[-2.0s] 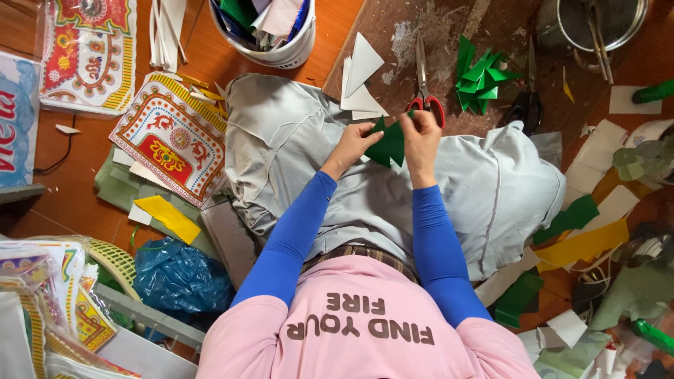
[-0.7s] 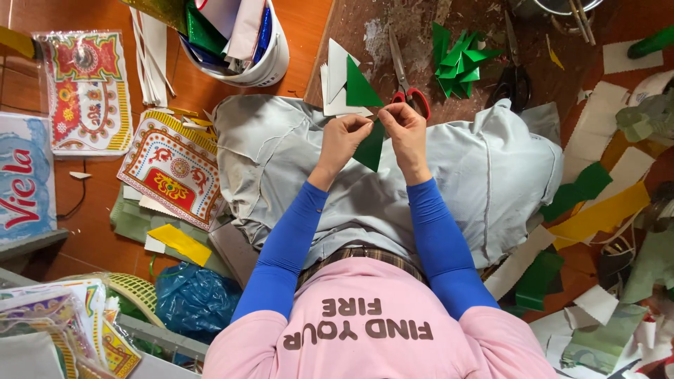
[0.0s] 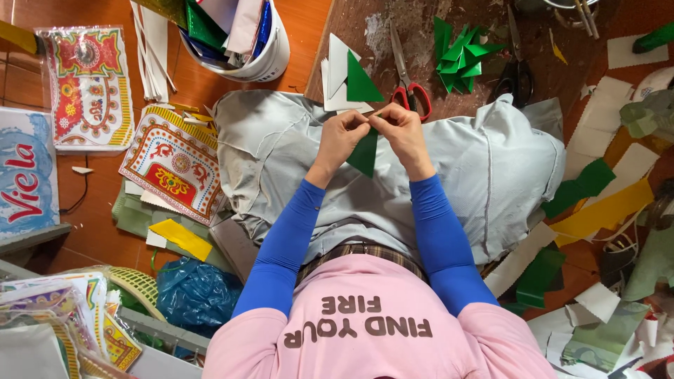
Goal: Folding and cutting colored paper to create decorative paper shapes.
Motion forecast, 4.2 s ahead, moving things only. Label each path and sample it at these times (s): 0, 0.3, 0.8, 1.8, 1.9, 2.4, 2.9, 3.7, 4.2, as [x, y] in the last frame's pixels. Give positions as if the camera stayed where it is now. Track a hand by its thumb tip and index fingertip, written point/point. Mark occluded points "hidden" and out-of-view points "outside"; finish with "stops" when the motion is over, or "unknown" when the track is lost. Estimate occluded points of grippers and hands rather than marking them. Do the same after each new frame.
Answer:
folded green paper triangle: [364, 154] [375, 135] [344, 136] [350, 142] [350, 142] [354, 137] [359, 146] [362, 142] [366, 138]
left hand: [366, 124]/[367, 124] [351, 140]/[351, 141] [340, 138]/[346, 121] [357, 142]/[356, 149] [358, 141]/[354, 149] [355, 137]/[357, 149] [361, 139]/[361, 154] [358, 135]/[355, 137] [349, 152]/[349, 155]
right hand: [372, 118]/[372, 118] [396, 102]/[397, 107] [373, 126]/[376, 122] [358, 121]/[356, 122] [360, 119]/[355, 120] [365, 114]/[359, 116] [388, 102]/[383, 105] [370, 111]/[375, 119] [378, 103]/[381, 111]

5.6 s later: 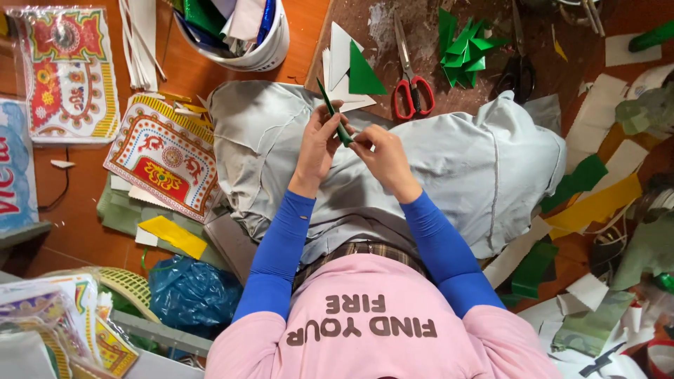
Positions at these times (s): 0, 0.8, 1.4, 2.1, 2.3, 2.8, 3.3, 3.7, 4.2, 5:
folded green paper triangle: [337, 119] [388, 93] hidden hidden hidden hidden hidden hidden hidden hidden
flat green paper triangle: [362, 76] [362, 76] [362, 76] [362, 76] [362, 76] [362, 76] [362, 76] [362, 76] [362, 76] [337, 91]
pile of folded green paper pieces: [463, 49] [463, 49] [463, 49] [459, 48] [465, 34] [470, 36] [528, 48] [562, 49] [564, 55] [564, 55]
flat white paper triangle: [340, 49] [340, 49] [340, 49] [340, 49] [340, 49] [340, 49] [340, 49] [340, 49] [340, 49] [308, 69]
left hand: [337, 116]/[339, 104] [351, 119]/[349, 111] [349, 116]/[352, 111] [343, 123]/[348, 119] [343, 121]/[347, 117] [342, 121]/[346, 118] [339, 120]/[343, 118] [338, 121]/[342, 119] [343, 111]/[346, 109] [337, 99]/[316, 91]
right hand: [352, 145]/[358, 141] [397, 117]/[399, 92] [494, 55]/[516, 49] [475, 38]/[501, 36] [434, 46]/[492, 14] [465, 60]/[499, 34] [530, 62]/[556, 45] [550, 60]/[603, 40] [512, 54]/[531, 38] [355, 101]/[367, 90]

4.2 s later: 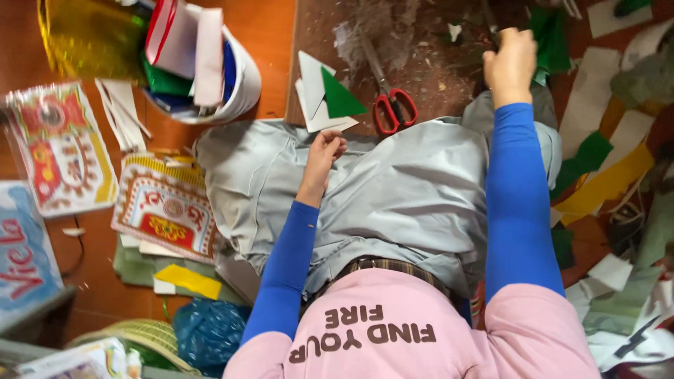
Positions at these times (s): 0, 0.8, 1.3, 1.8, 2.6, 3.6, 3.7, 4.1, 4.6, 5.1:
flat green paper triangle: [339, 98] [330, 120] [332, 125] [320, 126] [222, 127] hidden hidden hidden hidden hidden
folded white paper triangle: [318, 111] [318, 111] [318, 111] [318, 111] [318, 111] [323, 103] [320, 105] [324, 103] [322, 97] [330, 133]
flat white paper triangle: [312, 77] [302, 105] [308, 112] [309, 129] hidden hidden hidden hidden hidden hidden
left hand: [337, 138]/[340, 135] [330, 127]/[309, 124] [324, 120]/[313, 116] [330, 112]/[328, 101] [253, 120]/[248, 116] [279, 113]/[278, 113] [308, 116]/[301, 110] [323, 114]/[306, 110] [310, 112]/[302, 98] [318, 148]/[315, 124]
right hand: [488, 54]/[503, 36] [347, 126]/[356, 114] [351, 119]/[353, 111] [348, 123]/[344, 108] [342, 123]/[334, 104] [347, 126]/[354, 127] [353, 125]/[350, 122] [357, 131]/[346, 116] [359, 130]/[350, 120] [330, 127]/[332, 106]

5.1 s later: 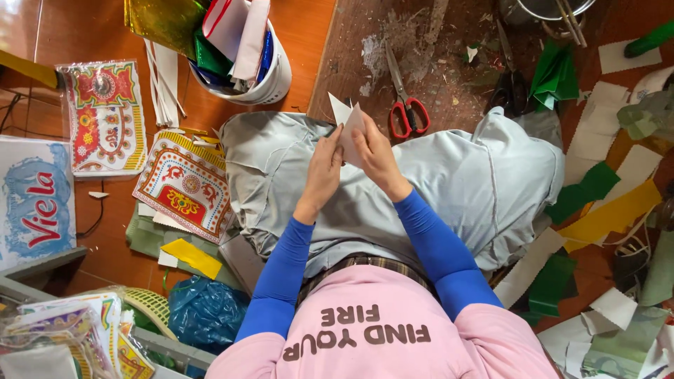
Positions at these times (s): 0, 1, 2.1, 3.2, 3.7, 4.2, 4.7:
folded white paper triangle: [354, 137] [354, 155] [340, 156] [336, 165] [339, 179] [346, 169] [350, 158]
left hand: [340, 149]/[341, 125] [336, 160]/[349, 130] [327, 148]/[339, 132] [332, 167]/[339, 158] [326, 199]/[339, 177] [353, 163]/[356, 176] [351, 154]/[355, 159]
right hand: [355, 131]/[359, 111] [362, 125]/[358, 125] [372, 129]/[365, 122] [364, 149]/[365, 149] [374, 159]/[369, 159] [365, 151]/[357, 148] [352, 143]/[350, 145]

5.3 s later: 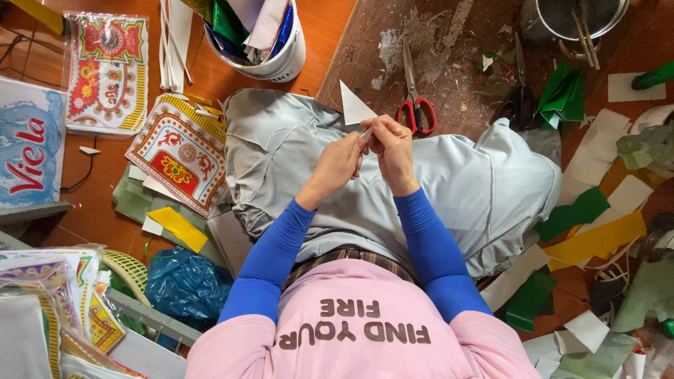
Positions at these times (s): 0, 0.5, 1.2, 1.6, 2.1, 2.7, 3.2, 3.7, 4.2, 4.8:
folded white paper triangle: [363, 140] [352, 154] [375, 147] [368, 148] [344, 121] [341, 125] [344, 131] [346, 131] [347, 132] [342, 135]
left hand: [362, 139]/[361, 154] [360, 134]/[358, 135] [360, 155]/[358, 159] [358, 142]/[359, 133] [337, 118]/[336, 106] [336, 119]/[340, 111] [341, 131]/[346, 116] [350, 139]/[357, 121] [350, 142]/[360, 121] [339, 142]/[353, 118]
right hand: [377, 119]/[366, 126] [365, 128]/[366, 135] [395, 110]/[396, 121] [380, 119]/[382, 126] [358, 143]/[358, 122] [479, 375]/outside [370, 165]/[370, 162] [360, 156]/[365, 149] [362, 156]/[361, 148] [356, 152]/[360, 149]

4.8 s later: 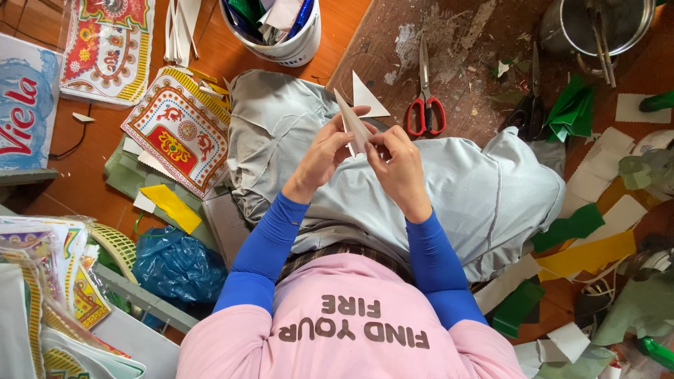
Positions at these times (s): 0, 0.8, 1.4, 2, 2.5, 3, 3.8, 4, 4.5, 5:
folded white paper triangle: [353, 126] [359, 130] [363, 150] [379, 152] [413, 118] [366, 154] [372, 144] [371, 158] [377, 154] [378, 144]
folded white paper triangle: hidden [347, 121] [354, 137] [335, 127] [314, 110] hidden hidden hidden hidden hidden
left hand: [349, 133]/[365, 109] [361, 133]/[363, 119] [361, 136]/[364, 136] [335, 114]/[343, 123] [292, 102]/[306, 102] [374, 141]/[375, 144] [380, 139]/[376, 130] [383, 141]/[382, 149] [386, 138]/[390, 154] [380, 137]/[380, 153]
right hand: [366, 145]/[370, 142] [365, 139]/[373, 129] [372, 132]/[375, 124] [392, 122]/[390, 121] [453, 111]/[450, 112] [388, 128]/[384, 129] [387, 125]/[383, 127] [390, 124]/[385, 126] [397, 122]/[390, 126] [384, 127]/[380, 124]

